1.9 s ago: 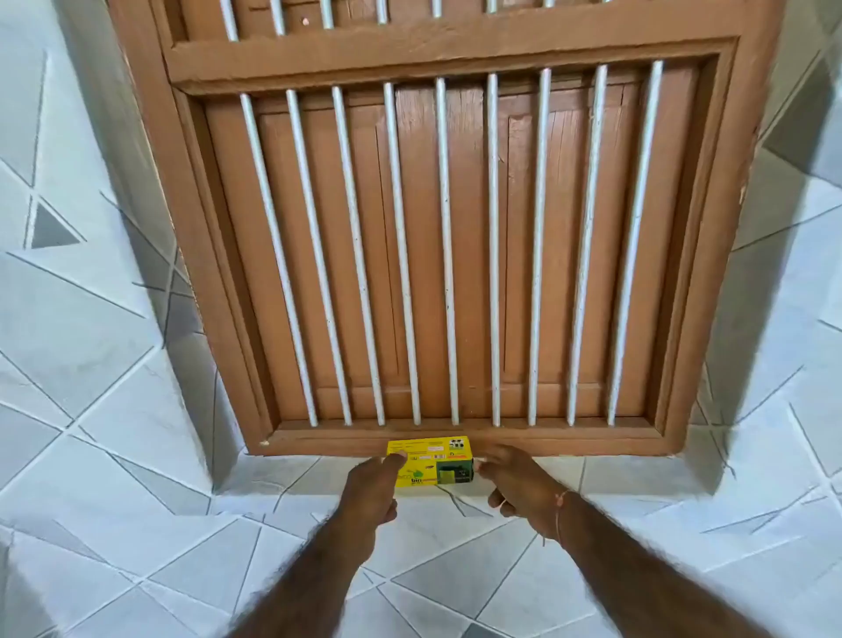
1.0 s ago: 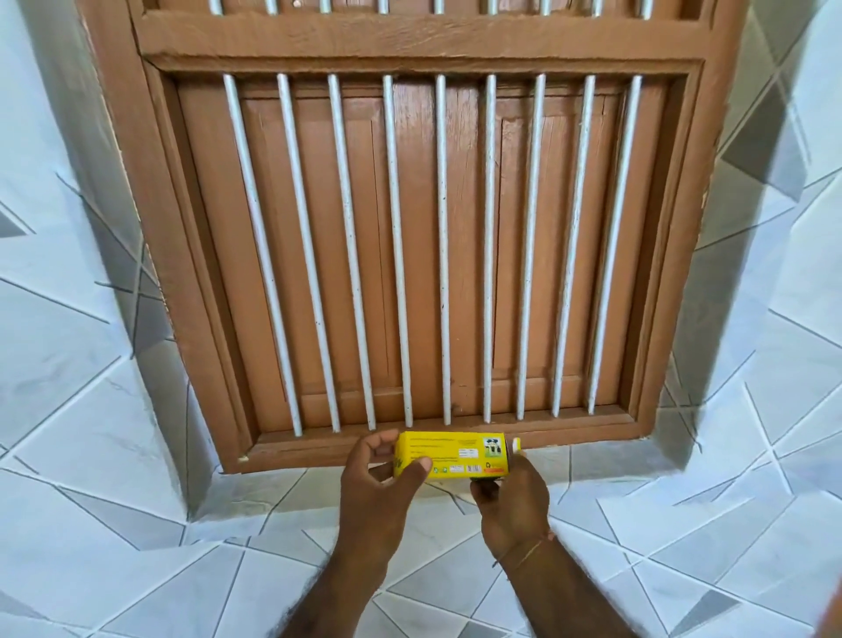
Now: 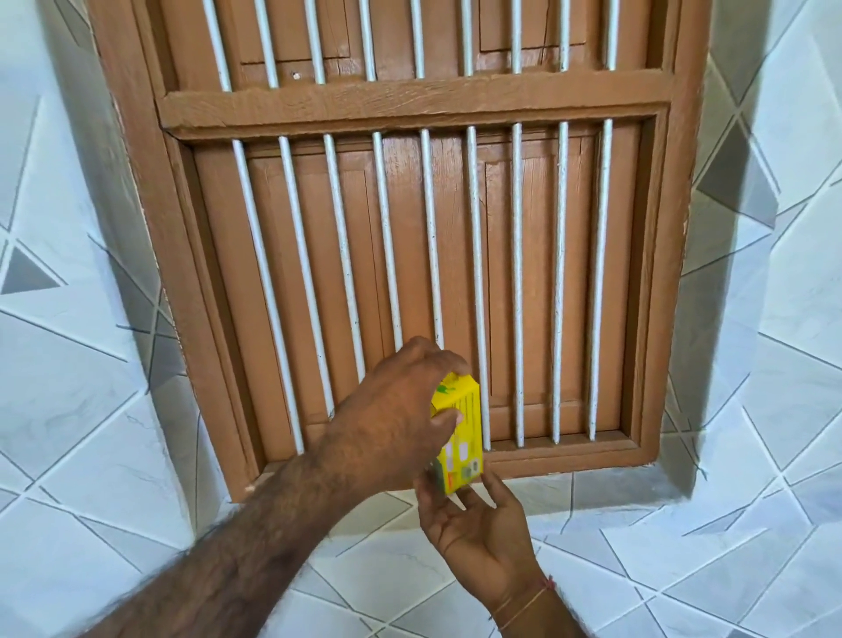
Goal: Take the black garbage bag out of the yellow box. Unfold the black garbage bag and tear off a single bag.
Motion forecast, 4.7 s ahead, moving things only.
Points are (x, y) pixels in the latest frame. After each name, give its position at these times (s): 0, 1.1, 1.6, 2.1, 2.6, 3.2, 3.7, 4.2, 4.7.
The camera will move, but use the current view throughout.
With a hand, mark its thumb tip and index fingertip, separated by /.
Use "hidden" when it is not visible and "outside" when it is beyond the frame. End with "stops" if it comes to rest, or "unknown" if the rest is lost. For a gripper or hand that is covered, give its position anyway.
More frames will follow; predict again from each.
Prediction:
yellow cardboard box: (459, 433) (394, 492) stops
roll of black garbage bags: hidden (497, 540) (454, 540) outside outside outside outside outside outside
single black garbage bag: hidden hidden hidden (514, 583) outside outside outside outside outside
left hand: (460, 404)/(471, 361) (420, 479)/(420, 487) (431, 531)/(441, 554) (483, 585)/(512, 624) outside outside outside outside outside
right hand: (464, 459)/(430, 464) (512, 508)/(528, 511) (480, 530)/(452, 539) (514, 619)/(474, 620) outside outside outside outside outside

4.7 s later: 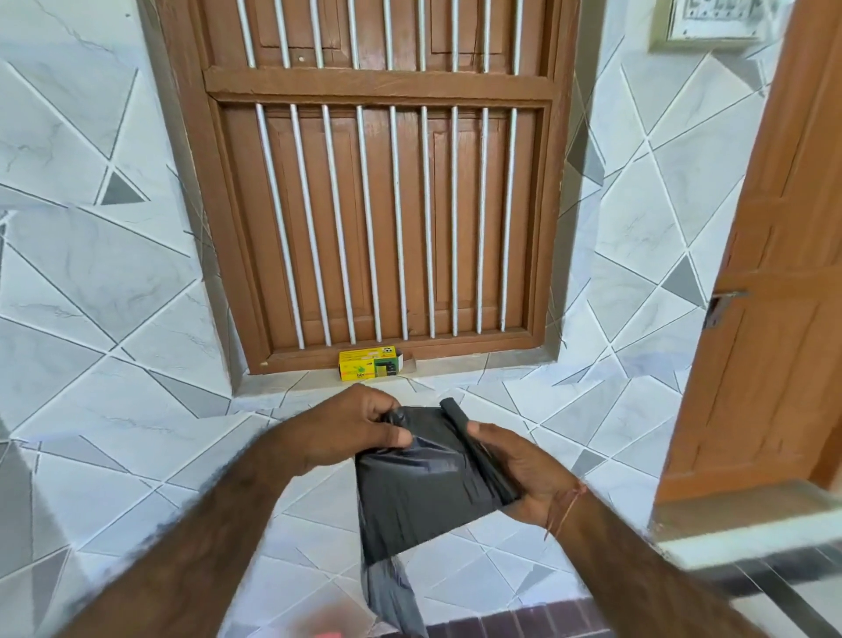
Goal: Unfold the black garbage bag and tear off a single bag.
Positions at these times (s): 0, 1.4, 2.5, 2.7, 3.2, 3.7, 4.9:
roll of black garbage bags: (479, 453) (465, 465) (475, 452) (470, 454) (451, 462) (444, 463) (391, 421)
single black garbage bag: (410, 493) (364, 524) (393, 500) (400, 506) (366, 509) (363, 523) (351, 535)
left hand: (414, 437)/(409, 443) (377, 457)/(376, 435) (400, 426)/(395, 436) (411, 426)/(412, 440) (403, 417)/(403, 428) (411, 419)/(413, 428) (355, 419)/(356, 433)
right hand: (460, 429)/(435, 435) (433, 428)/(420, 434) (436, 407)/(431, 417) (430, 404)/(428, 423) (428, 425)/(432, 434) (422, 415)/(415, 399) (386, 407)/(369, 416)

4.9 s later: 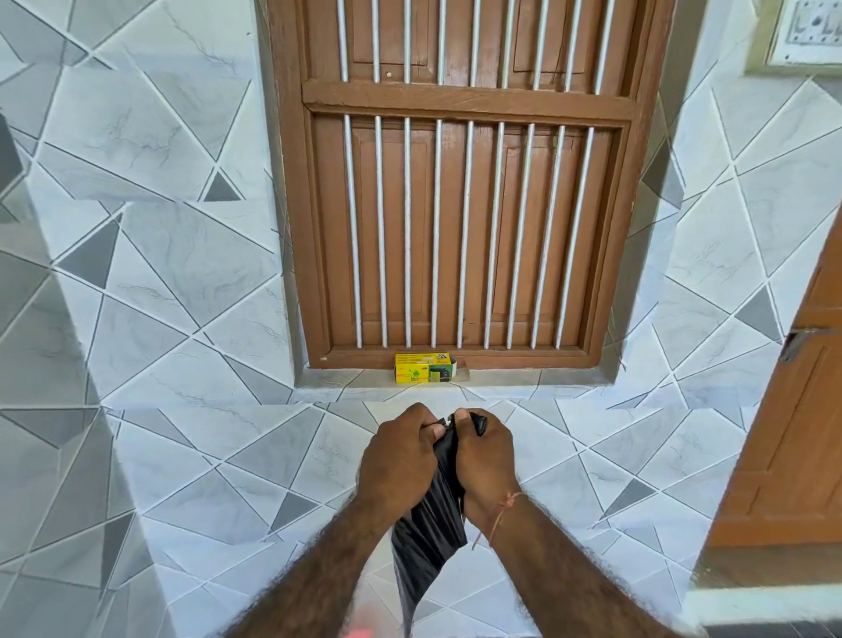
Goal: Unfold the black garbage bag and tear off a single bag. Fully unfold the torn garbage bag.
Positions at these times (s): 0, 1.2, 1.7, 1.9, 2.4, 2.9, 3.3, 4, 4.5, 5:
yellow cardboard box: (424, 367) (437, 357) (451, 364) (451, 356) (429, 333) (415, 343) (427, 335) (451, 332) (458, 368) (453, 368)
roll of black garbage bags: (467, 426) (506, 380) (500, 340) (488, 328) (441, 322) hidden hidden hidden hidden hidden
single black garbage bag: (428, 533) (436, 427) (425, 405) (442, 400) (433, 380) (416, 390) (421, 386) (446, 389) (436, 389) (396, 370)
left hand: (436, 421)/(436, 434) (438, 375)/(445, 348) (449, 374)/(463, 347) (457, 367)/(458, 335) (438, 346)/(440, 313) (425, 357)/(424, 312) (438, 350)/(438, 318) (462, 342)/(459, 305) (401, 320)/(402, 326) (371, 296)/(379, 306)
right hand: (462, 412)/(447, 419) (511, 345)/(514, 356) (523, 324)/(523, 327) (506, 314)/(509, 314) (448, 310)/(442, 311) (455, 340)/(456, 326) (447, 324)/(444, 322) (459, 336)/(457, 327) (483, 356)/(488, 367) (370, 410)/(374, 380)

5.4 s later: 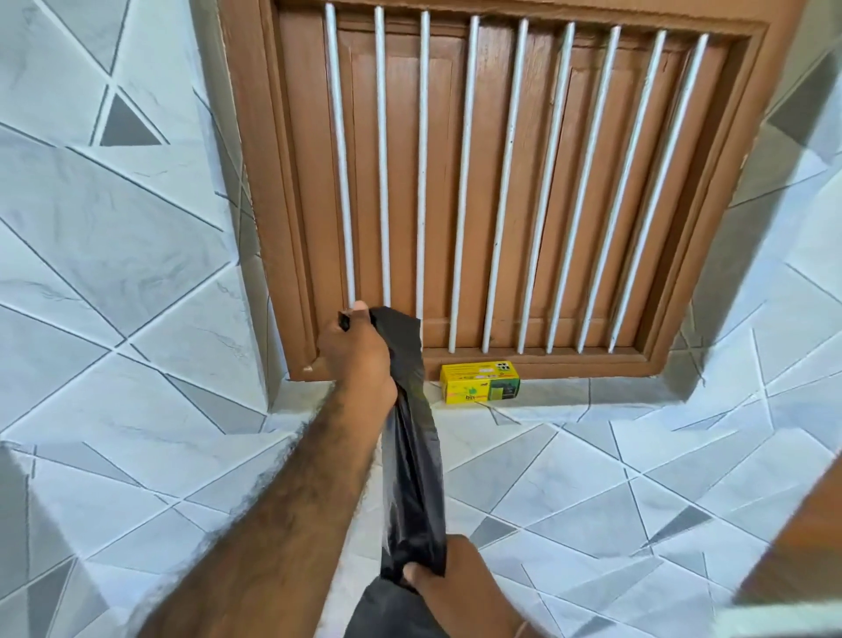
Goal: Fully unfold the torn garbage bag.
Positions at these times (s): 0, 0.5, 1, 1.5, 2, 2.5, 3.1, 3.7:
single black garbage bag: (413, 480) outside outside outside hidden outside hidden outside
left hand: (354, 298)/(368, 311) outside outside outside outside outside unknown
right hand: (407, 563)/(418, 582) (514, 588)/(502, 589) outside outside unknown

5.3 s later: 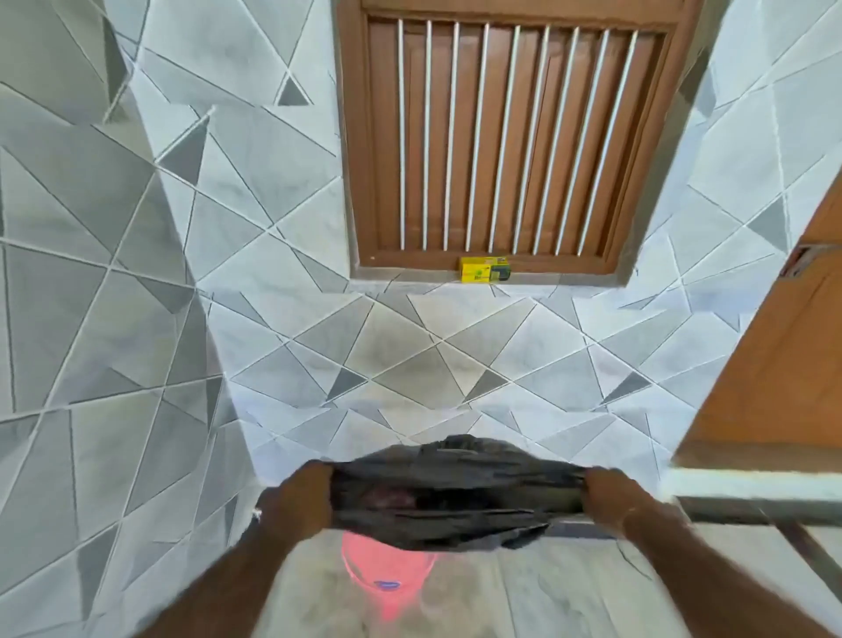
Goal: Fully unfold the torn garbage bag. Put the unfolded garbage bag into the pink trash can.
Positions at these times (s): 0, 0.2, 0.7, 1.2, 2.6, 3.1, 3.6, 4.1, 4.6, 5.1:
single black garbage bag: (454, 495) (450, 488) (484, 412) (479, 575) (385, 424) (366, 433) (354, 444) (356, 441) (355, 457) (382, 451)
left hand: (332, 485)/(332, 452) (331, 454)/(328, 444) (356, 397)/(351, 353) (367, 563)/(363, 524) (321, 436)/(311, 408) (295, 428)/(289, 413) (290, 433)/(289, 404) (284, 430)/(283, 407) (284, 452)/(288, 430) (330, 446)/(334, 430)
right hand: (583, 496)/(582, 491) (579, 450)/(586, 456) (618, 385)/(613, 362) (578, 514)/(581, 517) (455, 428)/(467, 409) (435, 413)/(440, 402) (426, 420)/(428, 409) (426, 417)/(425, 400) (417, 438)/(419, 423) (426, 447)/(430, 420)

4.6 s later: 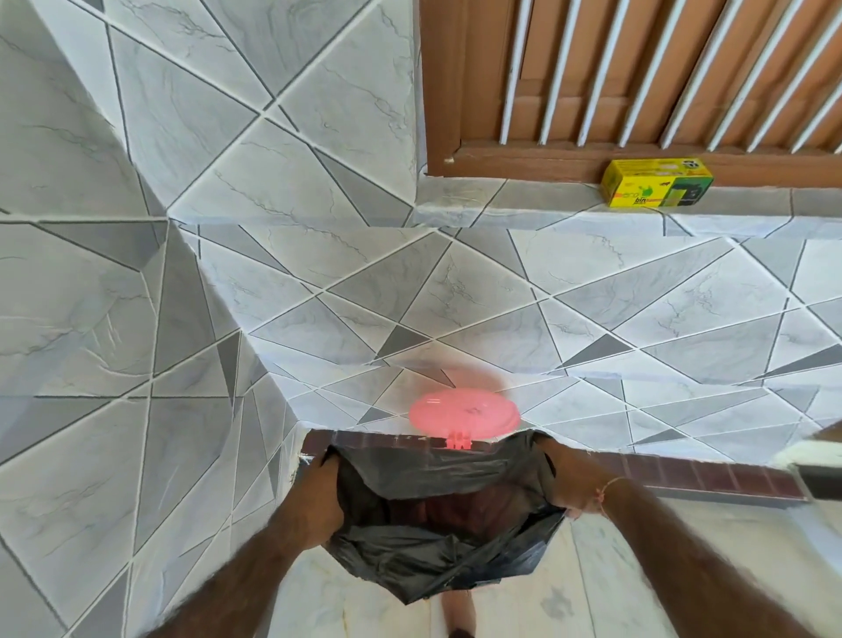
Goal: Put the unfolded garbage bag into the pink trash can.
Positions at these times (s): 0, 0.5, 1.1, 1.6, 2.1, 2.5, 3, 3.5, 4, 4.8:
single black garbage bag: (441, 513) (466, 466) (471, 468) (455, 483) (478, 467) (461, 494) (447, 528) (456, 505) (456, 494) (459, 500)
left hand: (333, 500)/(336, 454) (393, 457)/(394, 425) (453, 479)/(445, 452) (437, 490)/(434, 467) (460, 472)/(463, 449) (425, 516)/(416, 481) (393, 546)/(384, 520) (401, 499)/(399, 473) (418, 447)/(422, 440) (398, 485)/(410, 480)
right hand: (539, 492)/(532, 451) (529, 463)/(528, 414) (507, 476)/(507, 436) (479, 488)/(480, 452) (498, 479)/(501, 439) (491, 512)/(496, 488) (501, 565)/(520, 524) (514, 511)/(528, 488) (508, 475)/(511, 454) (530, 496)/(519, 484)

